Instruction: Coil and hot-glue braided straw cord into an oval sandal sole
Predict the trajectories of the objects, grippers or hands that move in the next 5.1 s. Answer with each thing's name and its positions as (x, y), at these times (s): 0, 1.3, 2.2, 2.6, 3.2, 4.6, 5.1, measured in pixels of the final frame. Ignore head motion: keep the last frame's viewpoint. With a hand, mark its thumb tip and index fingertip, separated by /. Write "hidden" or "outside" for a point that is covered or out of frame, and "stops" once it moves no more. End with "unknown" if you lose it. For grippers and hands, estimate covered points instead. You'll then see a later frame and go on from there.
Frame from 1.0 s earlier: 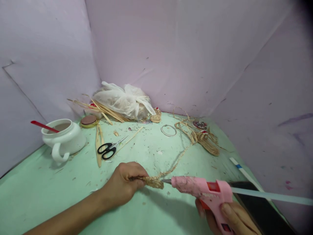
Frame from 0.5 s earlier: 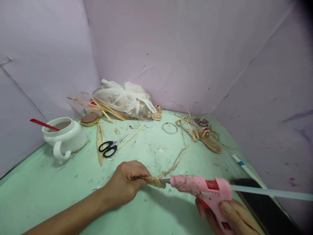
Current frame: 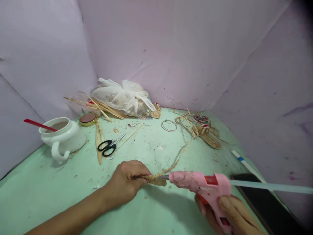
pink hot glue gun: (206, 187) (207, 185) (211, 181) (212, 180) (213, 181) (218, 182) (215, 182)
coiled straw sandal sole: (153, 180) (151, 178) (149, 173) (148, 173) (149, 172) (147, 176) (148, 177)
left hand: (148, 179)/(152, 183) (149, 180)/(151, 181) (148, 175)/(147, 176) (148, 175)/(148, 176) (149, 174)/(149, 173) (151, 174)/(149, 169) (152, 174)/(150, 170)
right hand: (215, 196)/(201, 214) (214, 193)/(205, 217) (220, 186)/(197, 198) (221, 186)/(202, 203) (223, 187)/(206, 206) (228, 191)/(209, 210) (224, 191)/(210, 213)

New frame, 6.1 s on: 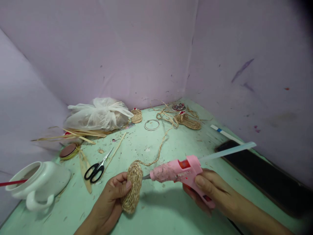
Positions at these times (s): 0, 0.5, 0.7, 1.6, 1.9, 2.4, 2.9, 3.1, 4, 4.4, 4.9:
pink hot glue gun: (183, 172) (182, 173) (186, 161) (171, 154) stops
coiled straw sandal sole: (133, 187) (129, 185) (124, 182) (133, 197) (133, 196) (129, 188) (128, 185) (126, 184) (124, 180) (125, 181) (125, 184)
braided straw cord: (161, 146) (161, 146) (161, 146) (137, 174) (137, 174) (134, 168) (134, 169) (137, 167) (138, 165) (136, 167) (132, 167)
left hand: (135, 184)/(136, 178) (132, 181)/(132, 177) (126, 180)/(126, 176) (128, 198)/(130, 197) (128, 195)/(132, 194) (127, 186)/(129, 187) (126, 183)/(127, 185) (126, 181)/(127, 183) (124, 175)/(125, 175) stops
right hand: (192, 177)/(197, 203) (190, 172)/(191, 195) (189, 158)/(191, 176) (146, 176)/(136, 173) (145, 173)/(146, 177) (147, 166)/(140, 172) (147, 168)/(138, 174) (147, 167)/(143, 171) (146, 166)/(139, 167) (145, 170)/(138, 174) (143, 171)/(135, 176)

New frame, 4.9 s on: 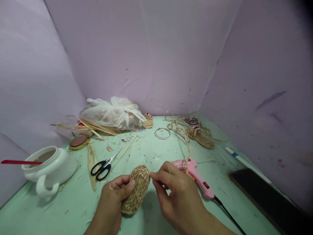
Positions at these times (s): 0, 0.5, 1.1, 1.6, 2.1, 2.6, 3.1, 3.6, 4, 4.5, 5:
coiled straw sandal sole: (136, 189) (152, 217) (155, 226) (155, 219) (155, 222) (157, 228) (158, 229) (157, 228) (158, 229) (161, 234) (152, 229)
braided straw cord: (152, 174) (185, 150) (183, 153) (183, 154) (182, 154) (183, 158) (186, 160) (185, 159) (184, 159) (183, 157) (181, 159)
left hand: (139, 181)/(137, 179) (149, 214)/(149, 209) (145, 222)/(150, 212) unknown
right hand: (158, 181)/(148, 184) (157, 189)/(146, 190) (165, 205)/(155, 205) (164, 212)/(155, 213) (163, 220)/(159, 226) (170, 214)/(170, 223) (171, 215)/(175, 228) (171, 219)/(160, 217) (168, 222)/(156, 211) (165, 224)/(158, 221) (162, 217)/(156, 218)

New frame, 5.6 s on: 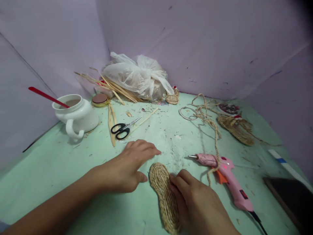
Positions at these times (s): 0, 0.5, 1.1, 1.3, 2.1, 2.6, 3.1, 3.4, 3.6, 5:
coiled straw sandal sole: (165, 197) (169, 205) (171, 206) (171, 198) (161, 189) (165, 183) (168, 166) (173, 159) (155, 139) (168, 171)
left hand: (143, 174)/(160, 154) (156, 194)/(178, 188) (164, 207)/(166, 196) (161, 200)/(162, 189) (148, 182)/(151, 165) (150, 184)/(153, 177) (155, 167)/(152, 151) (160, 165)/(151, 147) (145, 149)/(135, 133) (171, 182)/(162, 160)
right hand: (176, 186)/(169, 187) (178, 192)/(178, 189) (179, 192)/(179, 195) (178, 190)/(174, 191) (170, 201)/(171, 192) (174, 191)/(171, 164) (206, 162)/(206, 151) (207, 162)/(197, 157) (221, 164)/(222, 169) (182, 155)/(179, 147)

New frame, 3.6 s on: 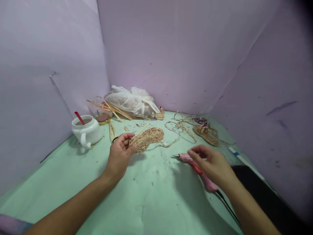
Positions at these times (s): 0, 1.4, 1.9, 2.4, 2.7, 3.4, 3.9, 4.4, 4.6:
pink hot glue gun: (197, 163) (197, 163) (197, 163) (197, 163) (197, 150) (220, 141) (210, 142) (194, 159) (192, 159)
coiled straw sandal sole: (146, 139) (157, 162) (159, 164) (161, 156) (159, 155) (152, 152) (160, 164) stops
left hand: (141, 145)/(134, 137) (159, 168)/(153, 158) (161, 169)/(152, 156) (152, 161)/(148, 161) (150, 161)/(147, 160) (143, 149)/(142, 151) (151, 156)/(149, 159) stops
right hand: (188, 152)/(191, 158) (164, 148)/(163, 146) (165, 147)/(163, 150) (178, 148)/(175, 153) (197, 162)/(205, 168) (209, 156)/(214, 154) (207, 151)/(197, 155) (195, 170)/(197, 182) (194, 170)/(190, 176)

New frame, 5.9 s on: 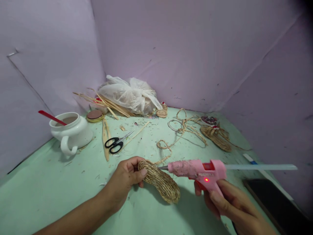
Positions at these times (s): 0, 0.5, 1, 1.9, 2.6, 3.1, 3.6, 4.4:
pink hot glue gun: (204, 173) (206, 173) (207, 172) (210, 172) (213, 172) (215, 172) (207, 155) (206, 153)
coiled straw sandal sole: (159, 181) (158, 178) (157, 174) (154, 169) (152, 166) (151, 164) (157, 177) (163, 192)
braided straw cord: (170, 146) (170, 146) (170, 146) (170, 146) (170, 146) (170, 146) (170, 146) (161, 169)
left hand: (152, 170)/(150, 172) (151, 169)/(148, 168) (148, 166)/(147, 165) (147, 162)/(145, 160) (146, 159)/(144, 159) (143, 158)/(141, 156) (146, 172)/(143, 170) (150, 183)/(147, 180)
right hand: (209, 189)/(200, 200) (211, 189)/(204, 202) (213, 188)/(206, 200) (217, 186)/(213, 202) (217, 188)/(215, 201) (222, 187)/(214, 197) (204, 157)/(207, 165) (166, 165)/(161, 170)

